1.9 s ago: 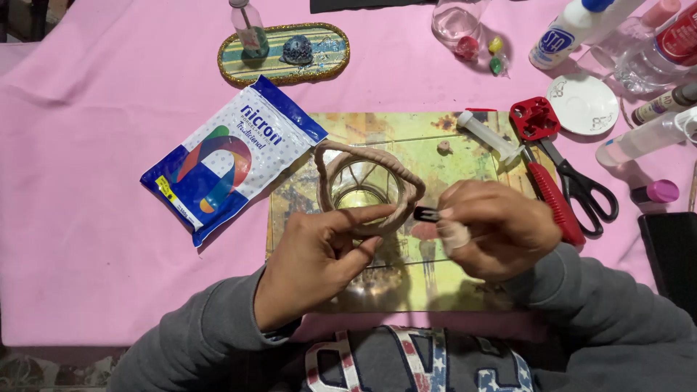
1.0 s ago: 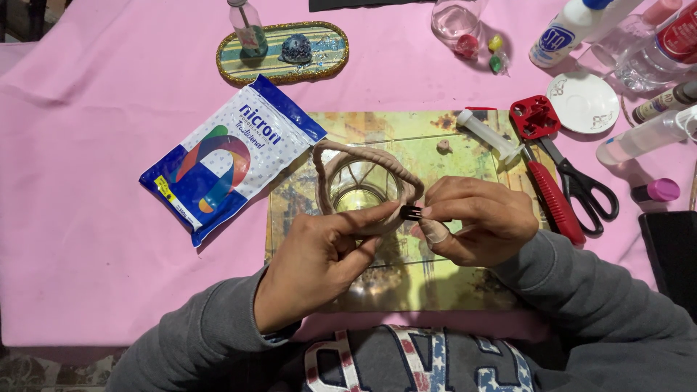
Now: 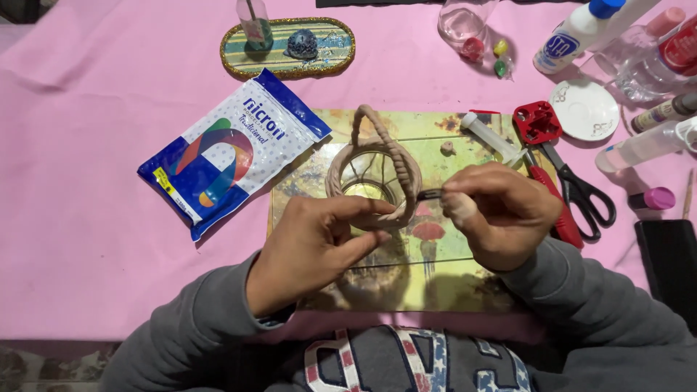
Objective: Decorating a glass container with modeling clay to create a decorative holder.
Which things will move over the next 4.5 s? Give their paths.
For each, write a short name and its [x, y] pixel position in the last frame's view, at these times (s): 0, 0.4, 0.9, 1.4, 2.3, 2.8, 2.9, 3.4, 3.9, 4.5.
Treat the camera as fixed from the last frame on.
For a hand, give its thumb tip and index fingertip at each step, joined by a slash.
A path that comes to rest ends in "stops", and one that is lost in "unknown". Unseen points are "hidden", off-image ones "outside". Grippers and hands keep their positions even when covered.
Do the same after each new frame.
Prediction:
glass jar with clay rim and handle: [369, 186] [370, 185] [367, 186] [370, 184] [368, 187] [368, 186] [368, 184] [373, 173] stops
black snap hair clip: [431, 195] [409, 206] [410, 187] [406, 196] [397, 214] [438, 182] [442, 182] [435, 187] [425, 193] [417, 198]
left hand: [385, 234]/[394, 218] [382, 233]/[391, 215] [375, 231]/[388, 218] [374, 232]/[394, 216] [373, 232]/[392, 223] [375, 232]/[385, 225] [373, 233]/[390, 222] [375, 221]/[394, 203] [386, 221]/[395, 202] [386, 220]/[395, 201]
right hand: [455, 194]/[452, 187] [427, 204]/[430, 201] [469, 191]/[425, 171] [407, 190]/[402, 190] [414, 187]/[397, 201] [451, 164]/[441, 165] [454, 170]/[445, 166] [460, 187]/[449, 166] [439, 205]/[436, 188] [432, 231]/[429, 201]

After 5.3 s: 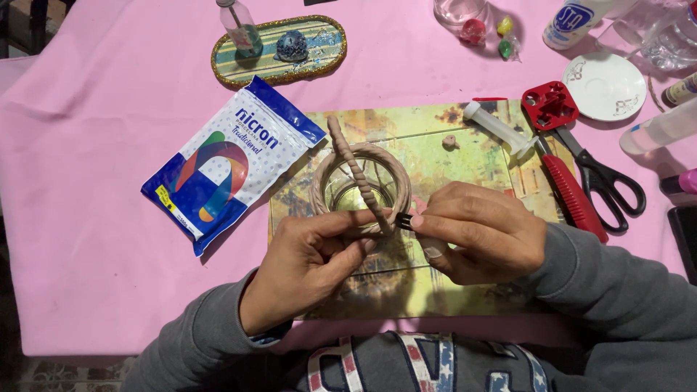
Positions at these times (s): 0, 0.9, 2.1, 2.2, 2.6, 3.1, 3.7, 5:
glass jar with clay rim and handle: [360, 191] [355, 189] [351, 190] [351, 190] [351, 191] [351, 191] [352, 195] [337, 200]
black snap hair clip: [405, 221] [407, 228] [394, 222] [393, 222] [409, 203] [393, 224] [403, 218] [404, 227]
left hand: [371, 245]/[387, 220] [338, 237]/[367, 214] [363, 241]/[380, 214] [361, 242]/[380, 212] [356, 241]/[374, 218] [364, 246]/[373, 216] [359, 253]/[373, 223] [281, 264]/[240, 216]
right hand: [427, 243]/[415, 220] [423, 235]/[419, 226] [411, 239]/[408, 220] [411, 241]/[407, 220] [431, 212]/[423, 195] [410, 237]/[408, 222] [424, 245]/[420, 211] [420, 244]/[418, 222]

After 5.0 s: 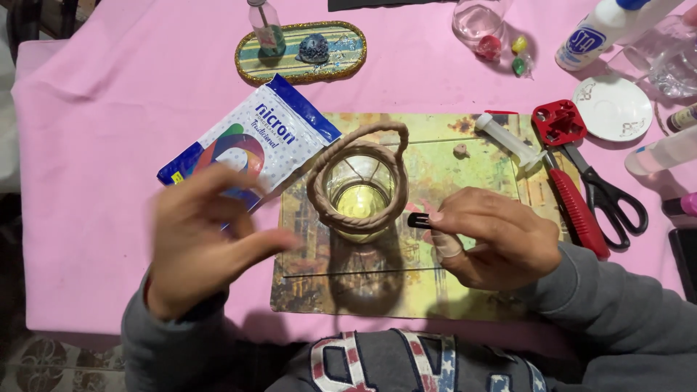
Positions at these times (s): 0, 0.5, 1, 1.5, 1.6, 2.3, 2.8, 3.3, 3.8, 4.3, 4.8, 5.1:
black snap hair clip: [421, 220] [394, 219] [390, 222] [398, 221] [409, 216] [399, 217] [418, 217] [392, 221] [412, 212] [392, 223] [413, 216] [398, 223]
left hand: [300, 247]/[264, 198] [376, 239]/[379, 210] [378, 234]/[381, 209] [379, 235]/[380, 212] [371, 236]/[378, 204] [375, 238]/[390, 208] [362, 242]/[382, 212] [366, 237]/[381, 211] [365, 239]/[380, 213] [370, 250]/[382, 219] [358, 246]/[382, 222] [361, 245]/[383, 206]
right hand: [436, 237]/[436, 216] [411, 235]/[408, 221] [412, 242]/[398, 233] [416, 244]/[408, 233] [424, 232]/[417, 224] [413, 232]/[407, 228] [437, 221]/[434, 215] [412, 237]/[401, 230] [429, 222]/[425, 216] [409, 237]/[402, 233] [431, 222]/[428, 219] [412, 237]/[407, 230]

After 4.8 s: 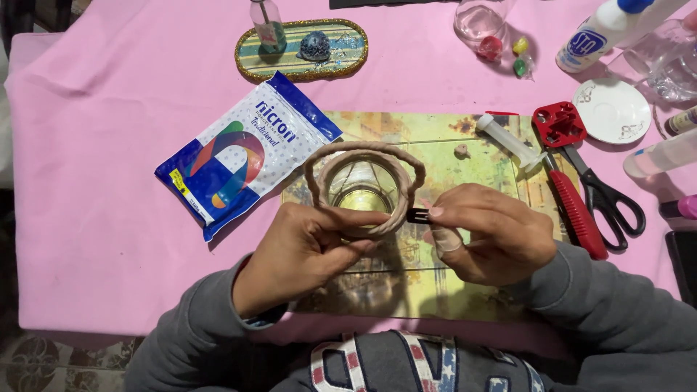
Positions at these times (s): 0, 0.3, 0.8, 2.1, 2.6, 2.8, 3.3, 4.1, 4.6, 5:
black snap hair clip: [419, 216] [405, 223] [415, 218] [414, 220] [402, 218] [402, 215] [421, 230] [448, 183] [411, 195] [405, 202]
left hand: [363, 246]/[387, 221] [366, 244]/[388, 206] [363, 244]/[388, 221] [355, 237]/[378, 213] [372, 243]/[390, 222] [371, 238]/[386, 230] [372, 256]/[385, 213] [370, 259]/[349, 200] [393, 240]/[377, 209] [393, 237]/[387, 213]
right hand: [438, 223]/[434, 219] [418, 237]/[413, 230] [428, 229]/[427, 222] [426, 230]/[422, 227] [417, 236]/[409, 228] [415, 223]/[411, 223] [433, 246]/[431, 236] [474, 176]/[467, 170] [427, 195]/[418, 185] [432, 199]/[420, 188]

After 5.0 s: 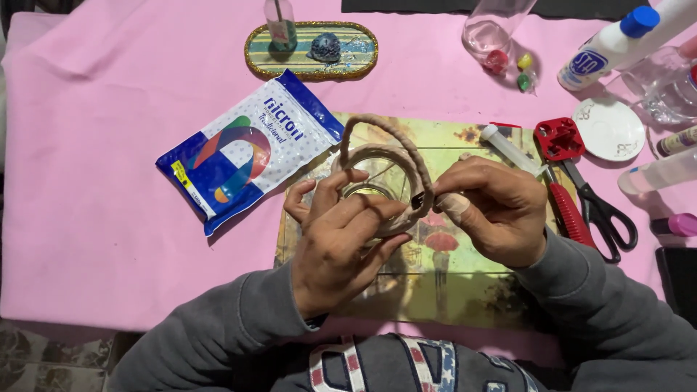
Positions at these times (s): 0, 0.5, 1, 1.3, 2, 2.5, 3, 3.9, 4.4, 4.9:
black snap hair clip: [419, 200] [420, 198] [435, 188] [466, 206] [419, 232] [418, 222] [418, 228] [427, 239] [417, 235] [430, 234]
left hand: [405, 234]/[401, 210] [408, 231]/[403, 211] [409, 230]/[403, 208] [410, 229]/[405, 202] [408, 234]/[379, 215] [408, 237]/[382, 217] [412, 243]/[382, 211] [412, 253]/[379, 214] [408, 247]/[384, 218] [410, 249]/[383, 211]
right hand: [447, 198]/[434, 187] [446, 195]/[437, 188] [455, 185]/[442, 179] [499, 204]/[488, 199] [426, 259]/[430, 243] [419, 246]/[430, 230] [424, 254]/[431, 238] [440, 275]/[441, 244] [422, 261]/[428, 245] [438, 272]/[444, 241]

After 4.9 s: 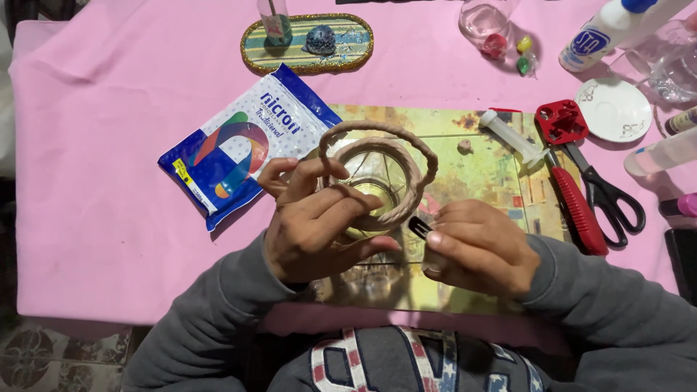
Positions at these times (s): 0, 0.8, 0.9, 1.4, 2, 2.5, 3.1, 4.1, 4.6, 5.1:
glass jar with clay rim and handle: [372, 183] [371, 180] [371, 181] [371, 183] [372, 179] [377, 178] [388, 174] stops
black snap hair clip: [421, 229] [403, 218] [410, 226] [402, 233] [420, 228] [406, 225] [421, 228] [414, 215] [415, 223] [409, 218]
left hand: [401, 244]/[373, 206] [399, 229]/[379, 206] [403, 234]/[381, 210] [391, 225]/[379, 213] [405, 229]/[384, 191] [390, 222]/[383, 198] [411, 210]/[406, 178] [400, 217]/[404, 187] [405, 239]/[400, 198] [399, 222]/[396, 192]
right hand: [431, 267]/[435, 236] [410, 252]/[415, 224] [416, 250]/[422, 229] [409, 261]/[413, 243] [431, 261]/[436, 233] [411, 251]/[416, 235] [428, 258]/[434, 235] [418, 248]/[423, 221] [421, 251]/[428, 230] [414, 248]/[417, 226]

